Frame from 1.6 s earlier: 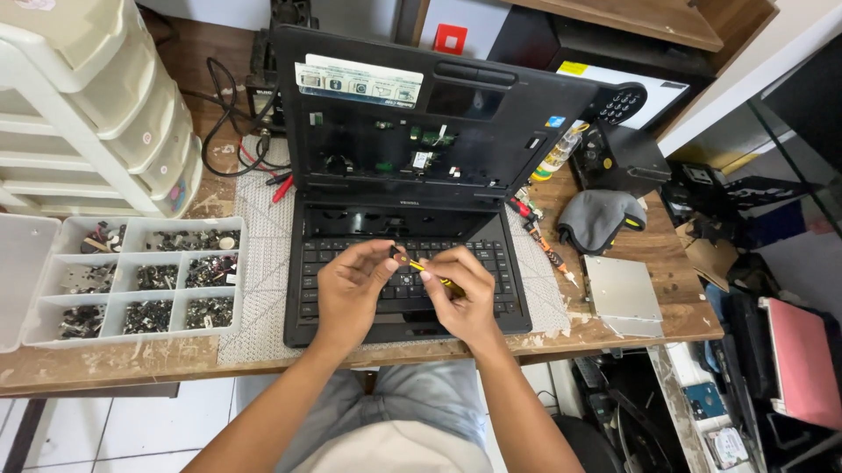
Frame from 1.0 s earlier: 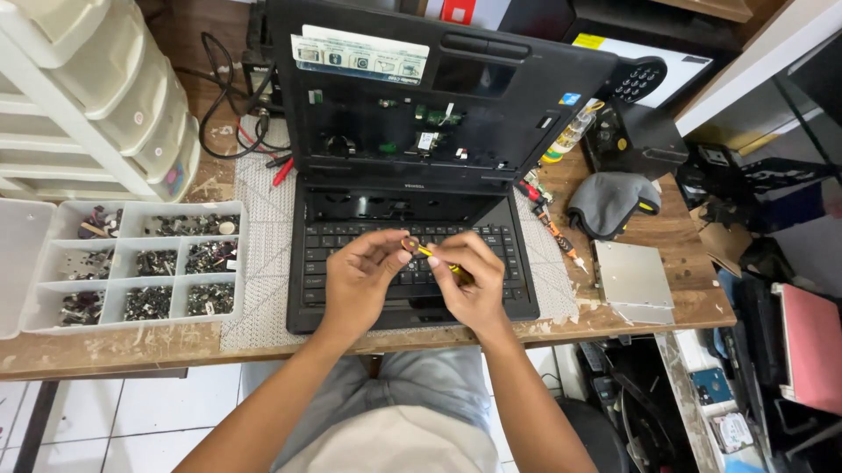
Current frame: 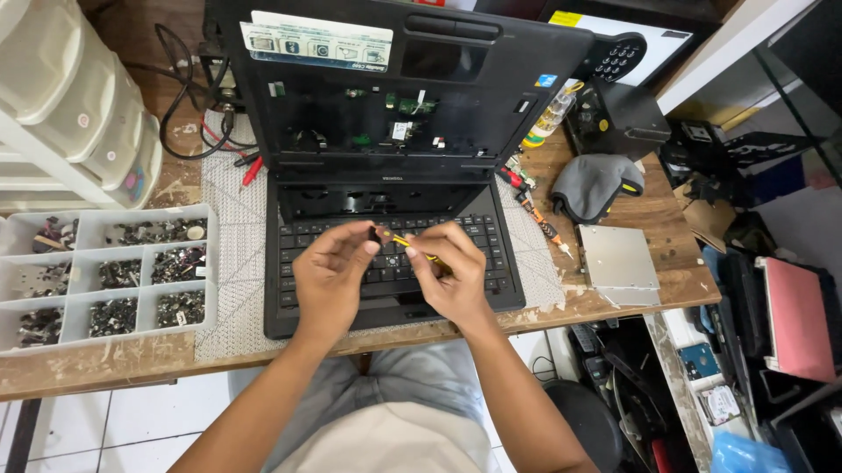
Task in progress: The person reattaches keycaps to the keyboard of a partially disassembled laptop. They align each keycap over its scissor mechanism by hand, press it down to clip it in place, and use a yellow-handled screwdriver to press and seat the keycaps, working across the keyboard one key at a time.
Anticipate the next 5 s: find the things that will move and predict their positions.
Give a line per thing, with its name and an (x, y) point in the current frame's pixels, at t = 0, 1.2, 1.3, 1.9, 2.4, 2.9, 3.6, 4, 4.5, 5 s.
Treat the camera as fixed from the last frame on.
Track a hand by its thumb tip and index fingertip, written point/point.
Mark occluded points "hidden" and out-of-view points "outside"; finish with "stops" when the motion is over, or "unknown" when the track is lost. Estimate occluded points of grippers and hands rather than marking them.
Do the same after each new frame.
left hand: (372, 243)/(367, 224) (378, 243)/(372, 225) (384, 248)/(380, 226) (375, 241)/(369, 223) (380, 244)/(374, 224) (389, 251)/(385, 229) (383, 247)/(379, 227) (382, 246)/(374, 227) (378, 246)/(372, 227) (385, 247)/(381, 228)

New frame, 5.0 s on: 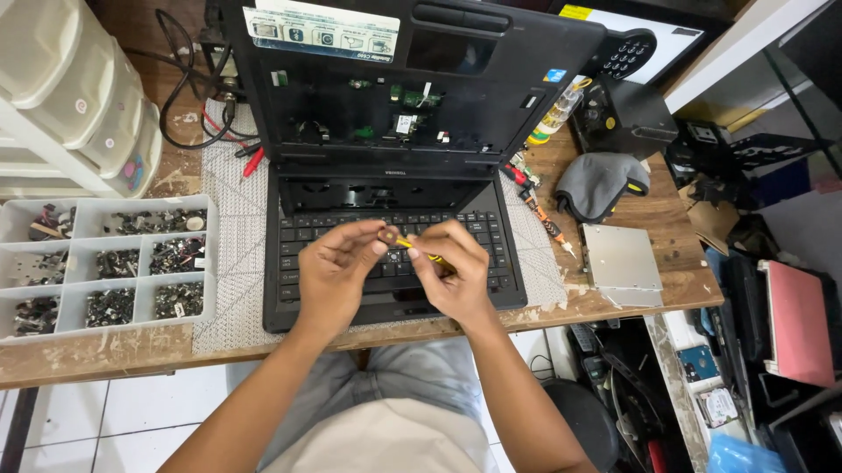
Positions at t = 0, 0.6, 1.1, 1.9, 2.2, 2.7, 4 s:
yellow-handled small brush: (425, 252) (441, 236) (443, 226) (459, 230) stops
black keycap: (382, 236) (387, 231) (384, 247) (393, 250) (392, 251) (393, 253) (393, 262)
left hand: (388, 242)/(384, 223) (390, 242)/(385, 220) (382, 256)/(391, 233) (375, 267)/(386, 253) (378, 264)/(382, 253) (383, 266)/(381, 253) (380, 270)/(384, 262)
right hand: (414, 244)/(406, 242) (433, 227)/(426, 220) (427, 231)/(425, 216) (403, 259)/(395, 246) (402, 259)/(392, 247) (404, 259)/(397, 248) (397, 279)/(396, 263)

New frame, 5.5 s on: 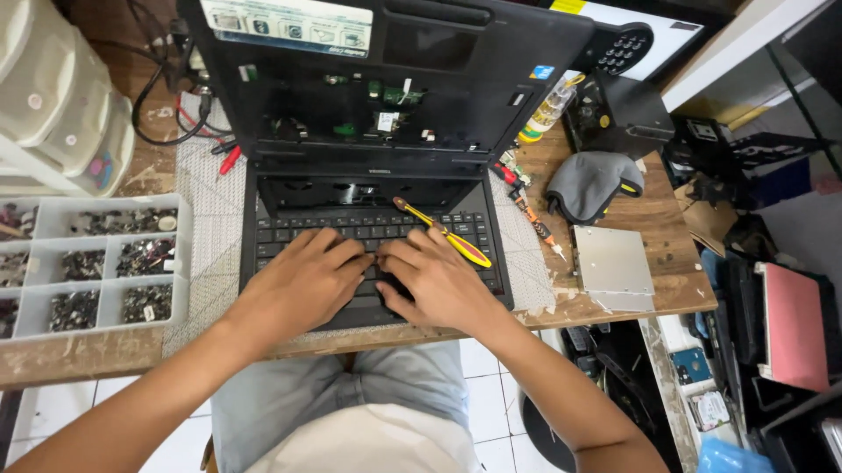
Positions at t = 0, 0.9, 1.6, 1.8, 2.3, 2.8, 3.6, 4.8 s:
yellow-handled small brush: (445, 233) (445, 233) (445, 233) (445, 233) (445, 233) (445, 233) (445, 233) (428, 225)
left hand: (358, 280)/(360, 270) (353, 277)/(359, 271) (353, 281)/(364, 272) (353, 280)/(362, 273) (356, 268)/(350, 251) (368, 258)/(357, 261) (366, 267)/(358, 272) (327, 256)/(344, 245)
right hand: (379, 285)/(386, 271) (384, 274)/(380, 268) (387, 278)/(382, 267) (385, 280)/(382, 267) (391, 276)/(383, 261) (389, 282)/(383, 267) (390, 284)/(387, 277) (430, 232)/(415, 221)

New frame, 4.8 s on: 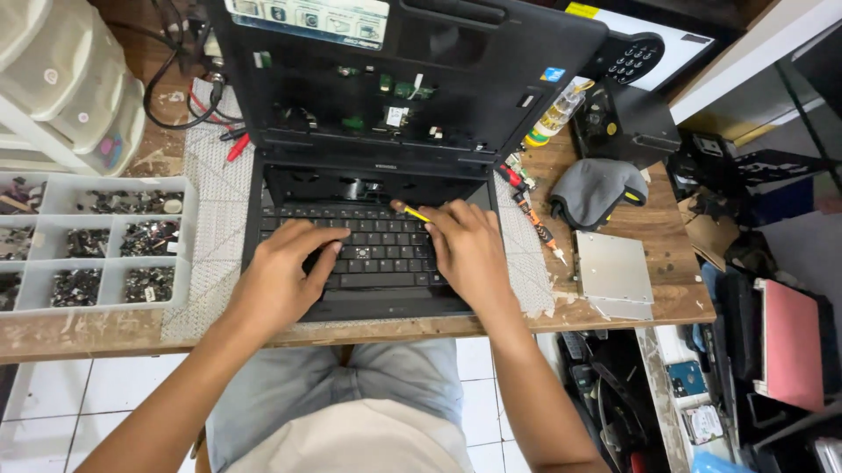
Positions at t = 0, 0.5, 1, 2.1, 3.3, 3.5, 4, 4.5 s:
yellow-handled small brush: (432, 222) (416, 246) (410, 254) (413, 256) (414, 251) (414, 246) (414, 251) (416, 242)
left hand: (330, 246)/(348, 236) (323, 261)/(338, 255) (325, 257)/(340, 250) (325, 262)/(340, 247) (323, 260)/(341, 245) (325, 261)/(340, 244) (322, 257)/(341, 245) (321, 256)/(338, 234)
right hand: (434, 228)/(420, 216) (404, 252)/(385, 254) (396, 256)/(378, 263) (398, 259)/(378, 264) (405, 255)/(382, 258) (399, 248)/(379, 251) (400, 254)/(379, 260) (407, 246)/(384, 250)

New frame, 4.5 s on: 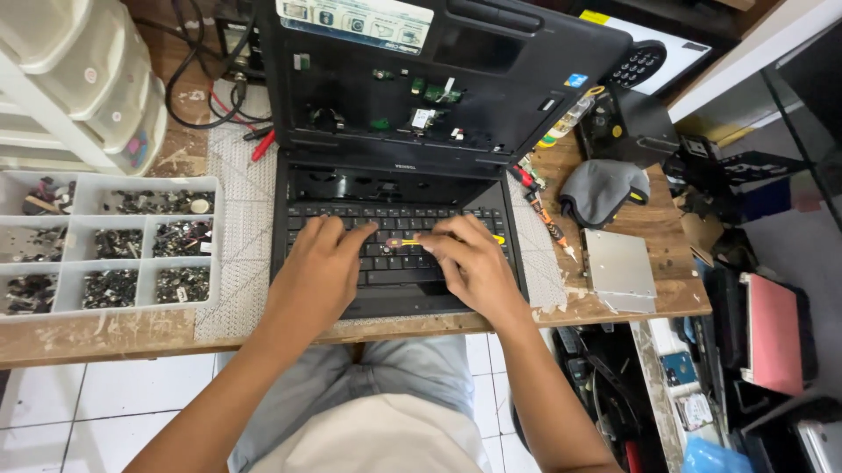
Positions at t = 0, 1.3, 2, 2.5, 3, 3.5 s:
yellow-handled small brush: (442, 240) (403, 242) (386, 243) (384, 243) (379, 241) (374, 242)
black keycap: hidden (353, 239) (345, 228) (336, 229) (330, 228) (323, 226)
left hand: (351, 255)/(368, 234) (354, 245)/(350, 220) (347, 239)/(345, 215) (337, 238)/(333, 214) (330, 235)/(332, 213) (324, 232)/(325, 213)
right hand: (437, 244)/(417, 249) (387, 238)/(371, 232) (367, 236)/(348, 230) (375, 239)/(357, 233) (369, 236)/(350, 230) (367, 235)/(348, 229)

